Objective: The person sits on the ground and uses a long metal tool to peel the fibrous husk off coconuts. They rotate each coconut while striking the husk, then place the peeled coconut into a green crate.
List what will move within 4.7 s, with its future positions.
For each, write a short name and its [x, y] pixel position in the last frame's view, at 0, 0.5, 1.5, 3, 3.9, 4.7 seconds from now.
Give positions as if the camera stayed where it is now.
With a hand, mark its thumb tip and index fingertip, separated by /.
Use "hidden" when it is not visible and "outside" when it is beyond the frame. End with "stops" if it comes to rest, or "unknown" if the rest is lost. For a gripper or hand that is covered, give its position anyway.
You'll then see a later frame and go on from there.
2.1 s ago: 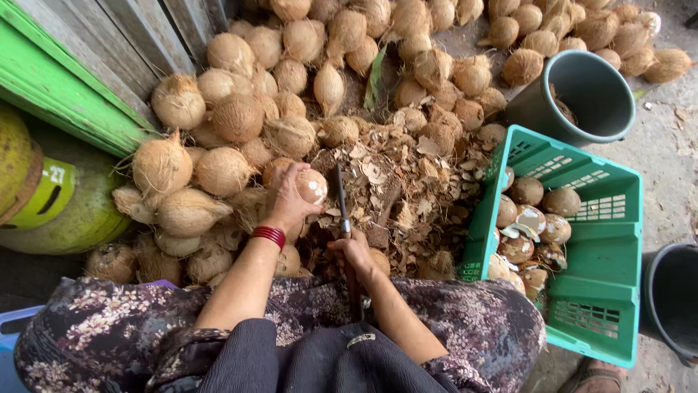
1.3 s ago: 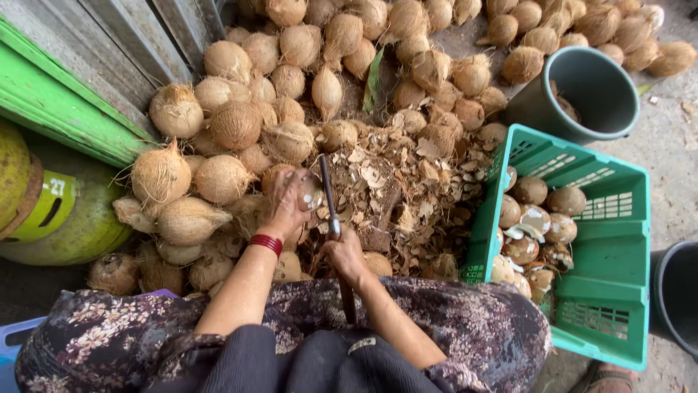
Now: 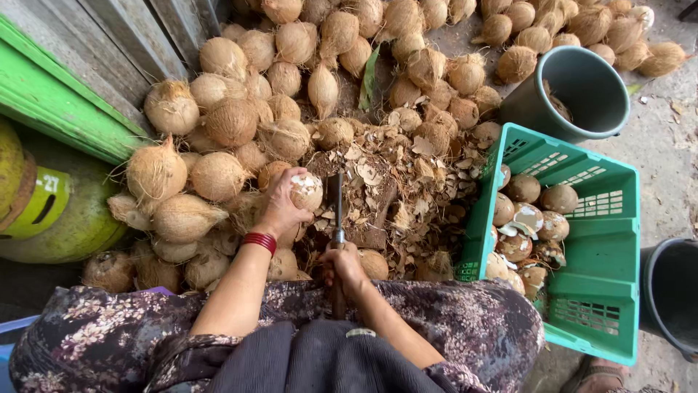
metal cleaver with wooden handle: [338, 234] [335, 235] [342, 231] [340, 226] [339, 229] [347, 221]
left hand: [311, 221]/[303, 175] [311, 223]/[305, 174] [312, 206]/[290, 172] [321, 213]/[308, 172] [323, 220]/[306, 173] [312, 218]/[300, 170]
right hand: [322, 261]/[326, 259] [326, 260]/[331, 255] [331, 255]/[334, 249] [330, 250]/[332, 245] [328, 253]/[333, 248] [332, 247]/[338, 241]

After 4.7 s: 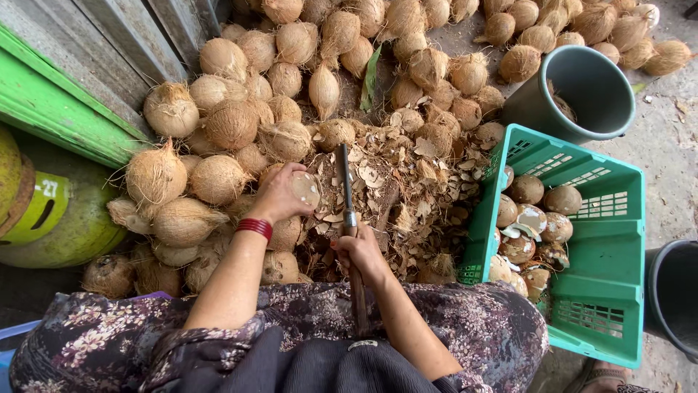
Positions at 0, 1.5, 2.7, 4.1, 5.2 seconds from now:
metal cleaver with wooden handle: [350, 221] [341, 228] [345, 224] [339, 235] [346, 223]
right hand: [335, 246]/[341, 241] [338, 242]/[338, 235] [337, 248]/[342, 242] [333, 259]/[335, 254] [336, 247]/[338, 245]

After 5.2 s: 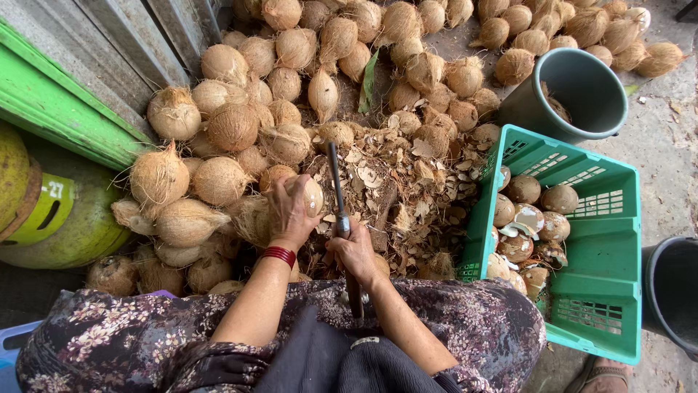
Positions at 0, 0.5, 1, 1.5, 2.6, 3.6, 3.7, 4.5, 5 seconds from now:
metal cleaver with wooden handle: [342, 222] [342, 220] [340, 226] [335, 223] [323, 249] [343, 244] [341, 246] [316, 173] [441, 166]
partly shelled coconut with white patches: [304, 196] [305, 198] [301, 194] [266, 187] hidden hidden hidden outside outside
round brown fibrous coconut: [232, 128] [232, 128] [232, 128] [232, 128] [232, 128] [197, 142] [201, 142] [261, 158] [278, 165]
left hand: [321, 221]/[307, 178] [320, 219]/[306, 179] [321, 221]/[297, 172] [242, 199]/[260, 165] unknown
right hand: [333, 246]/[335, 244] [330, 244]/[333, 241] [330, 249]/[334, 243] [348, 253]/[345, 245] [318, 275]/[321, 274] [340, 272]/[346, 268] [338, 274]/[344, 268] [329, 194]/[337, 179] [432, 196]/[447, 198]

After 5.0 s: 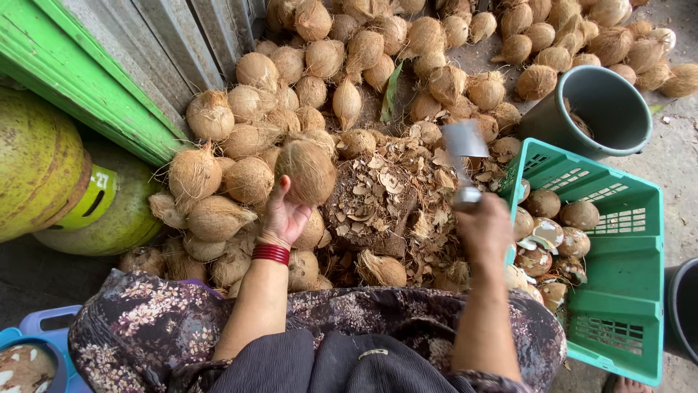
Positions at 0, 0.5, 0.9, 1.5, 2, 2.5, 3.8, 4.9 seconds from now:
metal cleaver with wooden handle: [467, 180] [410, 221] [372, 226] [382, 199] [399, 199] [392, 210] [361, 241] [374, 236]
round brown fibrous coconut: [305, 171] [336, 202] [324, 197] [327, 191] [328, 190] [330, 192] [324, 193] [368, 152]
left hand: [291, 184]/[297, 157] [341, 222]/[331, 172] [326, 219]/[323, 174] [341, 221]/[326, 174] [342, 220]/[324, 173] [337, 222]/[326, 171] [330, 221]/[321, 169] [375, 154]/[335, 149]
right hand: [456, 210]/[471, 212] [400, 245]/[400, 243] [360, 243]/[364, 242] [362, 241]/[364, 244] [361, 238]/[362, 240] [363, 243]/[363, 241] [352, 262]/[355, 257] [362, 251]/[363, 250]

